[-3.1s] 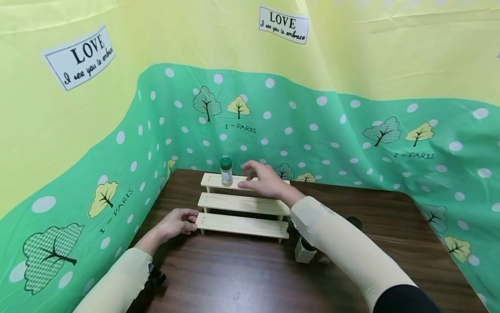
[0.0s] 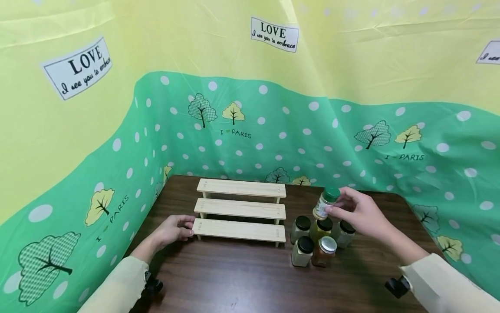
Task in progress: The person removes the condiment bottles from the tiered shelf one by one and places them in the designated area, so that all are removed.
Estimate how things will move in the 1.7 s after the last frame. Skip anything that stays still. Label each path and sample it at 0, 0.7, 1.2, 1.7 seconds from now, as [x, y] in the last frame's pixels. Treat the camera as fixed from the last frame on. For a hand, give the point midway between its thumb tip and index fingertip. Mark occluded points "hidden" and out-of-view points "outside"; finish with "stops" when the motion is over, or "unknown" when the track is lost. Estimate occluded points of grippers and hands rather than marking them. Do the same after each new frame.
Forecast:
green-capped spice bottle: [326, 203] [351, 232] [348, 248] [347, 251]
right hand: [338, 206] [363, 235] [359, 249] [358, 252]

